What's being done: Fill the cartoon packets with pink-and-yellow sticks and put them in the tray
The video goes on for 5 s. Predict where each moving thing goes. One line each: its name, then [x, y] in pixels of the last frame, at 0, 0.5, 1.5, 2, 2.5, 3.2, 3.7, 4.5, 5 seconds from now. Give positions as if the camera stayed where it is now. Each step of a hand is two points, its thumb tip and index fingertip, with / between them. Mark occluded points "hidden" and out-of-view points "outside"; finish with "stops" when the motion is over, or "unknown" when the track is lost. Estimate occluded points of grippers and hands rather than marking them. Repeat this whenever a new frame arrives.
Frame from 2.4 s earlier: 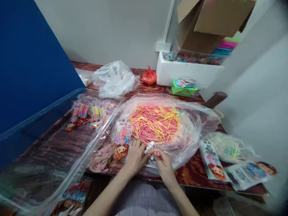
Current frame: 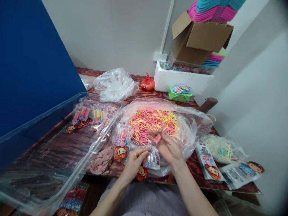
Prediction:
cartoon girl packet: [145, 162] [145, 163] [123, 141] [123, 139] stops
small bunch of pink sticks: [159, 137] [158, 142] [124, 131] stops
small bunch of pink sticks: hidden hidden hidden hidden hidden hidden [165, 126] [160, 142] [157, 148]
left hand: [148, 152]/[151, 152] [149, 153]/[152, 153] [122, 131]/[122, 130] [120, 135]/[117, 128] [130, 142]/[132, 136] [136, 144]/[138, 139] [135, 144]/[137, 139] [149, 131]/[150, 122] [146, 149]/[149, 146]
right hand: [162, 130]/[159, 133] [160, 134]/[158, 136] [159, 133]/[157, 136] [162, 136]/[163, 135] [163, 136]/[163, 136] [164, 125]/[165, 128] [162, 127]/[166, 129] [156, 144]/[155, 143] [154, 148]/[151, 150]

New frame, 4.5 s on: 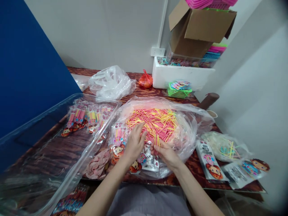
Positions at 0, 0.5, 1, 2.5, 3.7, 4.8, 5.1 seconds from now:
cartoon girl packet: [144, 160] [146, 160] [147, 161] [145, 159] [143, 160] [119, 143] [122, 140]
small bunch of pink sticks: [158, 143] [154, 150] [155, 151] [158, 153] [151, 143] [120, 134] [120, 131]
left hand: [146, 133]/[147, 123] [143, 151]/[146, 147] [145, 151]/[145, 148] [141, 147]/[144, 146] [143, 152]/[146, 153] [118, 130]/[118, 129] [120, 130]/[114, 122]
right hand: [153, 146]/[153, 145] [151, 150]/[149, 152] [152, 151]/[148, 152] [154, 153]/[150, 153] [154, 138]/[149, 137] [155, 139]/[152, 139] [162, 136]/[160, 135]

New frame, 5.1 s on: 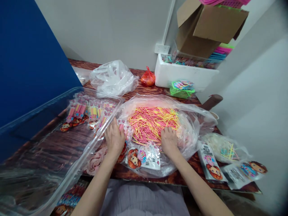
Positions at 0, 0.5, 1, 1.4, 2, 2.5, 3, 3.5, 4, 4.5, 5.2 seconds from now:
cartoon girl packet: [144, 157] [144, 157] [144, 157] [144, 157] [144, 157] [150, 158] [150, 159] [150, 159] [149, 159] [149, 159] [147, 159]
small bunch of pink and yellow sticks: hidden hidden hidden [166, 130] [163, 140] [159, 151] [160, 152] [160, 152] [166, 150] [165, 150] [172, 140]
left hand: [122, 127]/[116, 119] [131, 138]/[129, 129] [134, 143]/[135, 133] [143, 150]/[145, 142] [158, 165]/[160, 147] [149, 156]/[148, 148] [147, 150]/[147, 154] [145, 151]/[148, 152] [144, 148]/[147, 149] [143, 149]/[147, 149] [143, 153]/[146, 154]
right hand: [163, 135]/[162, 135] [165, 131]/[164, 133] [165, 127]/[166, 131] [165, 129]/[166, 134] [154, 155]/[148, 149] [156, 152]/[151, 151] [157, 152]/[152, 151] [158, 153]/[152, 152] [162, 150]/[157, 149] [161, 150]/[156, 150] [168, 140]/[166, 142]

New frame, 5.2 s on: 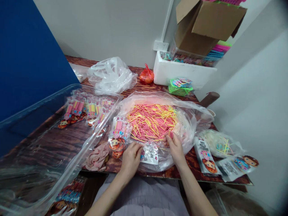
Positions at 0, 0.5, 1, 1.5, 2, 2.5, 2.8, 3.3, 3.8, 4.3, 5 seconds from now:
cartoon girl packet: [145, 154] [144, 154] [144, 154] [145, 154] [141, 158] [140, 155] [135, 157] [134, 157] [135, 158] [145, 162] [139, 157]
small bunch of pink and yellow sticks: [170, 136] [168, 135] [167, 133] [165, 131] [157, 135] [144, 147] [135, 151] [134, 150] [135, 151] [146, 156] [139, 151]
left hand: [141, 148]/[145, 150] [141, 148]/[144, 150] [141, 148]/[144, 150] [142, 149]/[146, 151] [144, 149]/[146, 149] [141, 147]/[142, 144] [132, 148]/[132, 146] [132, 147]/[131, 146] [134, 148]/[132, 145] [150, 154]/[147, 151] [141, 147]/[143, 148]
right hand: [166, 136]/[164, 138] [159, 131]/[157, 130] [157, 127]/[160, 129] [162, 131]/[161, 131] [157, 129]/[151, 132] [153, 137]/[147, 139] [157, 132]/[156, 134] [155, 134]/[154, 136] [198, 144]/[199, 145] [246, 158]/[243, 158] [140, 151]/[138, 146]

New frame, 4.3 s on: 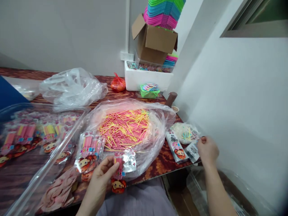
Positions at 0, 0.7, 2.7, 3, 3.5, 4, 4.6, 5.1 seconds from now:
cartoon girl packet: [118, 172] [110, 170] [85, 166] [85, 171] [84, 169] hidden hidden hidden
stack of filled cartoon packets: [88, 160] [88, 160] [84, 165] [84, 168] [84, 167] [85, 169] outside [9, 158]
small bunch of pink and yellow sticks: [118, 166] [110, 163] [82, 165] hidden hidden hidden hidden hidden
left hand: [121, 163]/[121, 160] [111, 158]/[114, 158] [83, 170]/[77, 159] [84, 176]/[81, 159] [83, 174]/[79, 158] [85, 175]/[82, 158] outside/[5, 195] [28, 151]/[29, 147]
right hand: [202, 140]/[200, 141] [112, 163]/[110, 158] unknown

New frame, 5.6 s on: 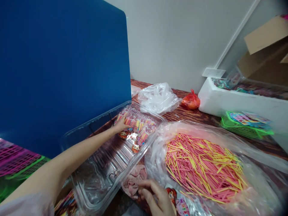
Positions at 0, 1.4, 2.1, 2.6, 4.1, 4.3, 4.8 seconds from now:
stack of filled cartoon packets: [125, 126] [126, 130] [124, 131] [124, 131] [126, 127] [129, 128] [131, 132]
left hand: [131, 127]/[129, 117] [130, 127]/[126, 116] [143, 137]/[146, 124] [146, 137]/[144, 126] [129, 132]/[124, 119] [130, 130]/[127, 120] [146, 186]/[152, 171]
right hand: [143, 189]/[137, 187] [146, 197]/[142, 196] [147, 194]/[144, 187] unknown

